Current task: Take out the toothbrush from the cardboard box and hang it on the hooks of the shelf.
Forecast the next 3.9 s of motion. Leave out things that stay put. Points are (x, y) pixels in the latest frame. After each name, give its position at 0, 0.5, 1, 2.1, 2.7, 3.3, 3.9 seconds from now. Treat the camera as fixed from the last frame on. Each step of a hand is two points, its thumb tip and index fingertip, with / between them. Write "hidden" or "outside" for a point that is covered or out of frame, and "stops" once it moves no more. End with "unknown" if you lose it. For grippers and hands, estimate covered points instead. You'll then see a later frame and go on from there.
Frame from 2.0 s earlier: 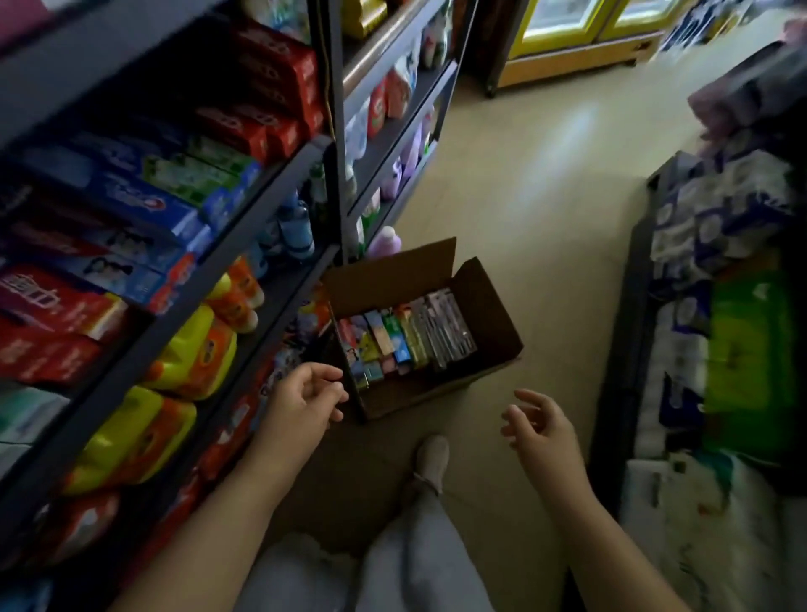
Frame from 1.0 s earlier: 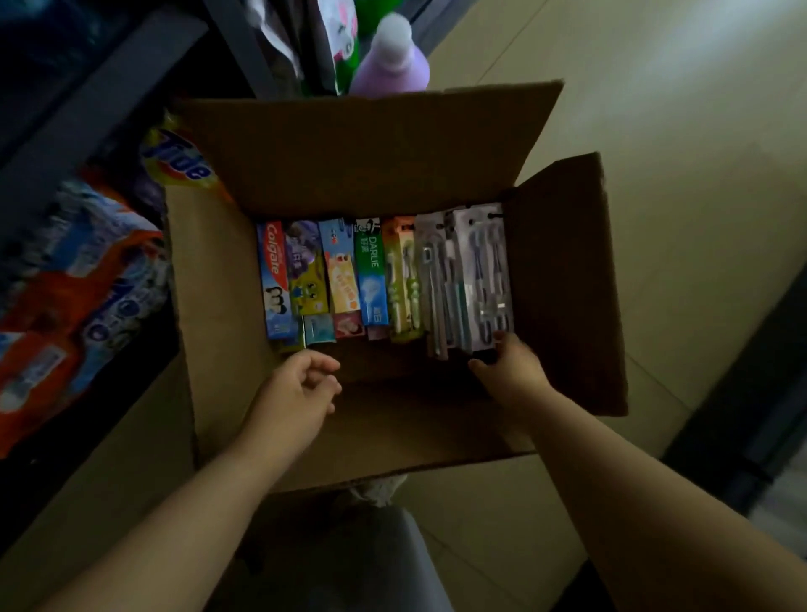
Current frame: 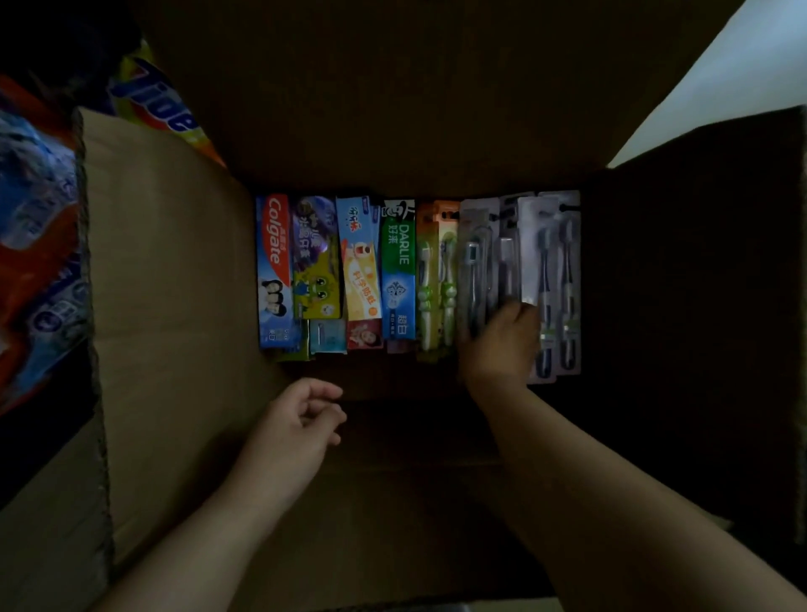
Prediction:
white LMK pack with gray-green toothbrush: (477, 280) (476, 285) (512, 309) (306, 391) hidden hidden (271, 390)
pink and teal toothbrush pack: hidden hidden (540, 304) (341, 396) hidden hidden (331, 410)
white LMK pack with dark blue toothbrush: hidden hidden hidden (471, 284) hidden hidden (500, 403)
left hand: (339, 404)/(350, 389) (343, 423)/(356, 409) (358, 420)/(373, 407) (325, 398)/(333, 370) unknown
right hand: (479, 327)/(505, 301) (466, 336)/(509, 322) (488, 337)/(505, 315) (483, 316)/(479, 324) unknown

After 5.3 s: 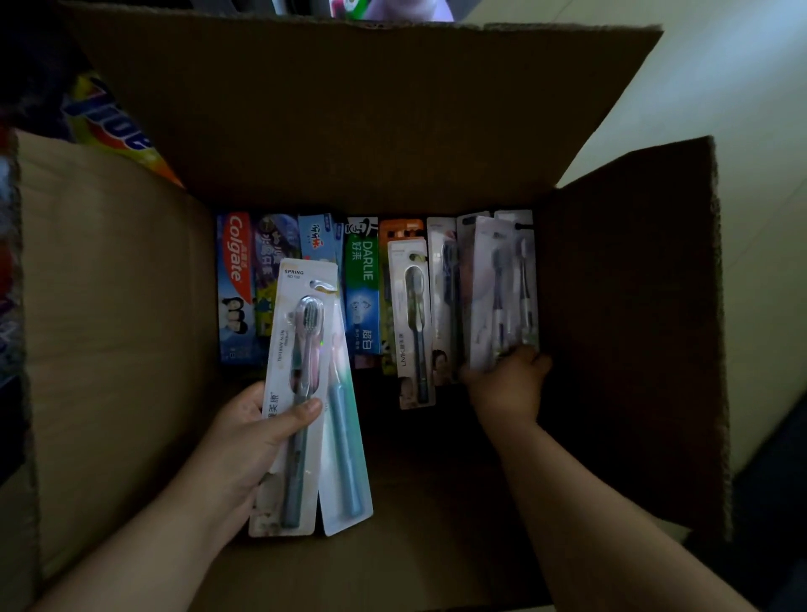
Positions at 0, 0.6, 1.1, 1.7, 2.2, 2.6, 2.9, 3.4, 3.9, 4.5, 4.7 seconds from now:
white LMK pack with gray-green toothbrush: (295, 397) (281, 390) (283, 390) (262, 391) (205, 412) (100, 518) outside outside (330, 390) (348, 379) (331, 376)
pink and teal toothbrush pack: (340, 410) (330, 407) (329, 402) (316, 404) (299, 445) (224, 482) outside (174, 577) (389, 363) (387, 353) (368, 351)
pink and teal toothbrush pack: hidden (479, 288) (469, 291) (485, 310) (378, 367) (346, 445) (254, 606) (310, 518) (435, 361) (414, 349) (397, 345)
green-labeled pack with blue toothbrush: (493, 298) (401, 306) stops
left hand: (323, 405)/(320, 383) (310, 398)/(307, 376) (308, 397)/(306, 376) (295, 402)/(294, 375) (222, 491)/(291, 382) outside/(249, 456) unknown
right hand: (456, 366)/(517, 350) (476, 354)/(502, 320) (473, 355)/(495, 345) (459, 401)/(458, 371) (385, 530)/(361, 445) outside/(316, 490) outside outside/(253, 568) (392, 454)/(397, 406) (387, 413)/(391, 384) (423, 392)/(438, 382)

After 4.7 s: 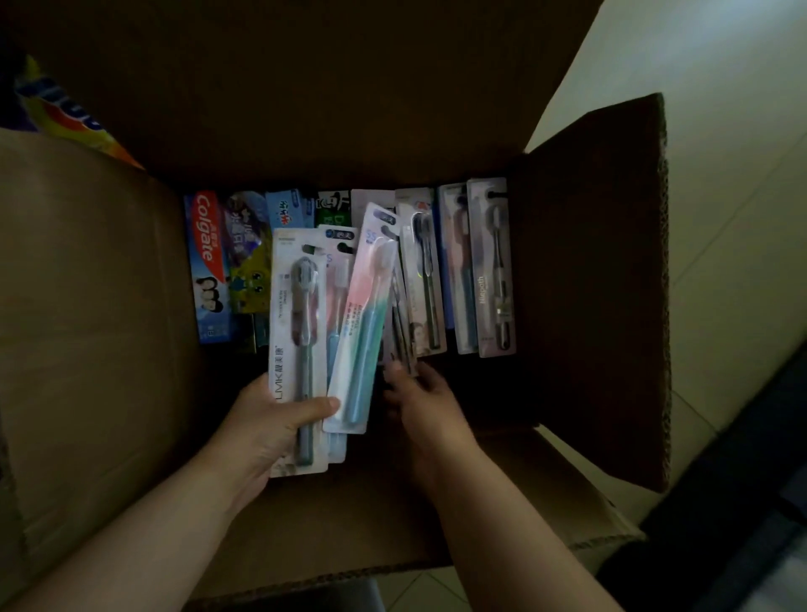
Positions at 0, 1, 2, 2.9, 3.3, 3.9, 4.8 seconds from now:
white LMK pack with gray-green toothbrush: (299, 351) (275, 334) (257, 334) outside hidden hidden hidden
pink and teal toothbrush pack: (335, 326) (321, 309) (298, 311) (132, 408) hidden hidden hidden
pink and teal toothbrush pack: (363, 319) (352, 300) (326, 301) (239, 346) hidden hidden hidden
pink and teal toothbrush pack: (459, 268) hidden (432, 277) hidden hidden hidden hidden
green-labeled pack with dark gray toothbrush: (492, 268) (455, 293) (413, 272) stops
left hand: (340, 404)/(328, 368) (321, 397)/(310, 358) (303, 398)/(292, 359) outside/(136, 518) unknown
right hand: (392, 363)/(411, 354) (450, 376)/(452, 365) (436, 344)/(429, 346) outside unknown

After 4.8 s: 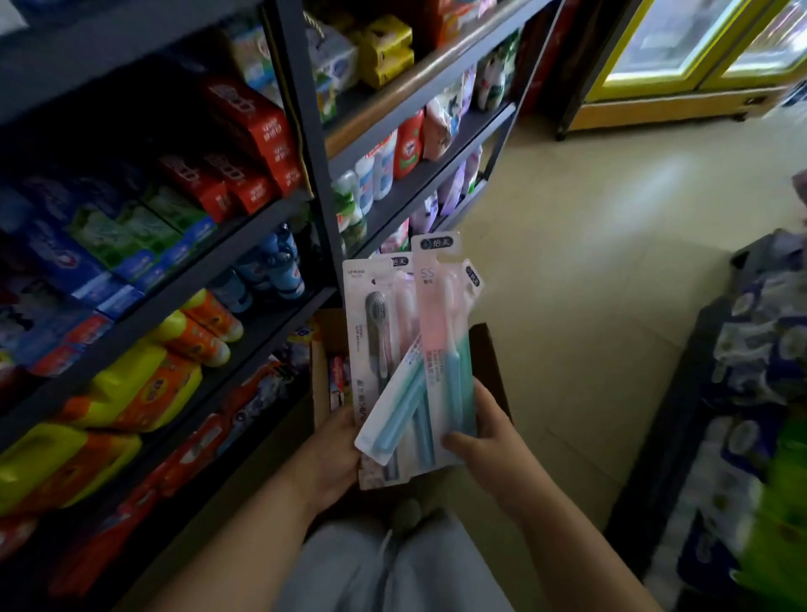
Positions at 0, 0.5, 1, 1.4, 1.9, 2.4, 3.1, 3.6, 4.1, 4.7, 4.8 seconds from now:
white LMK pack with gray-green toothbrush: (372, 366) (379, 394) (377, 411) (372, 425) (404, 402) (424, 396) (445, 380) (445, 380) hidden hidden hidden
pink and teal toothbrush pack: (402, 334) (396, 400) (400, 407) (436, 432) (488, 392) (490, 400) (489, 402) (462, 378) (419, 280) (281, 208) (237, 199)
pink and teal toothbrush pack: (414, 376) (413, 413) (410, 430) (450, 448) (509, 398) (508, 402) (507, 404) (482, 383) (446, 289) (350, 238) (326, 236)
pink and teal toothbrush pack: (445, 350) (414, 392) (418, 417) (454, 442) (504, 395) (503, 401) (503, 405) (481, 381) (454, 285) (395, 203) (376, 197)
left hand: (396, 422)/(410, 416) (390, 437)/(399, 421) (385, 442)/(397, 438) (379, 451)/(378, 444) (409, 422)/(400, 412) (425, 421)/(419, 409) (429, 402)/(427, 392) (424, 403)/(423, 394) (434, 309)/(434, 296) (375, 278)/(323, 237) (358, 278)/(283, 227)
right hand: (438, 435)/(443, 369) (409, 418)/(426, 383) (392, 440)/(403, 431) (427, 458)/(439, 449) (486, 412)/(500, 404) (492, 417)/(512, 400) (491, 424)/(511, 404) (468, 408)/(477, 386) (425, 323)/(436, 296) (365, 254)/(401, 248) (341, 249)/(358, 223)

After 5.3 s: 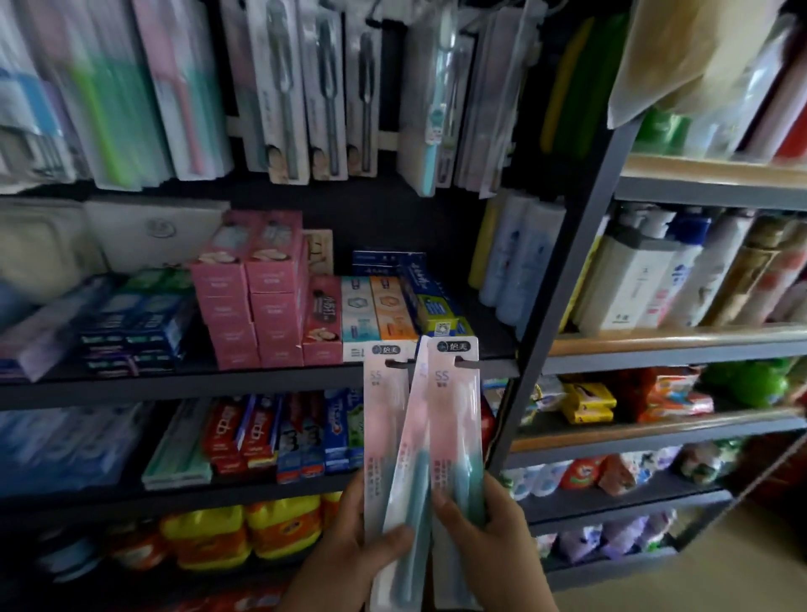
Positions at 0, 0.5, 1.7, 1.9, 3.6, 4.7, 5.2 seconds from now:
pink and teal toothbrush pack: (382, 448) (182, 292) outside outside (59, 160) (137, 164) (234, 84)
pink and teal toothbrush pack: (411, 477) (198, 292) outside (9, 125) (228, 76) (163, 27) hidden
pink and teal toothbrush pack: (455, 464) (361, 320) (226, 70) (229, 75) (211, 77) hidden hidden
left hand: (429, 550)/(399, 458) (223, 401)/(232, 315) outside/(5, 115) (66, 205)/(40, 145) (99, 209)/(84, 169) (152, 197)/(155, 174) (95, 234)/(93, 229)
right hand: (430, 503)/(433, 480) (355, 341)/(360, 305) (231, 77)/(262, 67) (235, 79)/(266, 71) (232, 76)/(261, 51) (133, 155)/(142, 122) (226, 70)/(259, 54)

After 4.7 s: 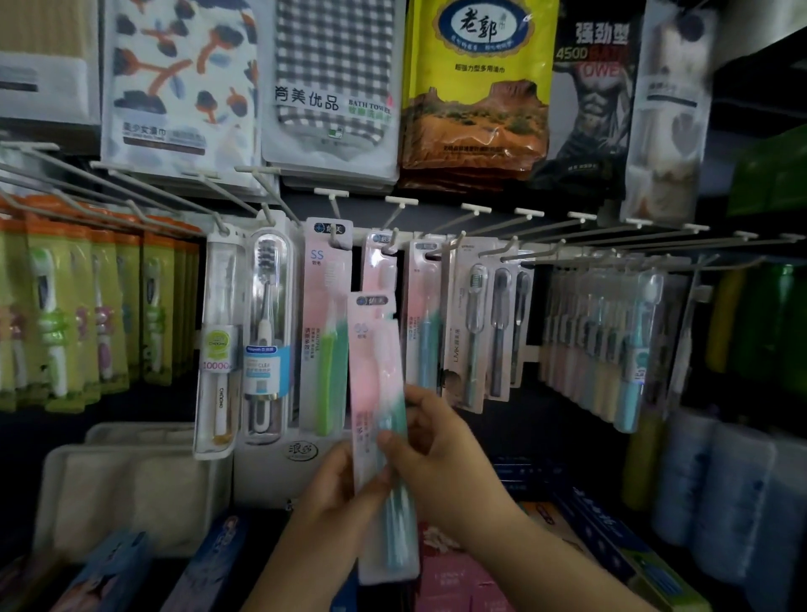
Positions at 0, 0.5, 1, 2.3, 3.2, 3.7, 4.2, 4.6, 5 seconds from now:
pink and teal toothbrush pack: (381, 435) (431, 329) (427, 321) hidden hidden hidden hidden hidden hidden
left hand: (394, 474)/(399, 447) (301, 507)/(305, 503) (278, 522)/(284, 517) outside outside outside outside outside outside
right hand: (381, 428)/(384, 389) (434, 321)/(451, 302) (430, 374)/(436, 375) unknown

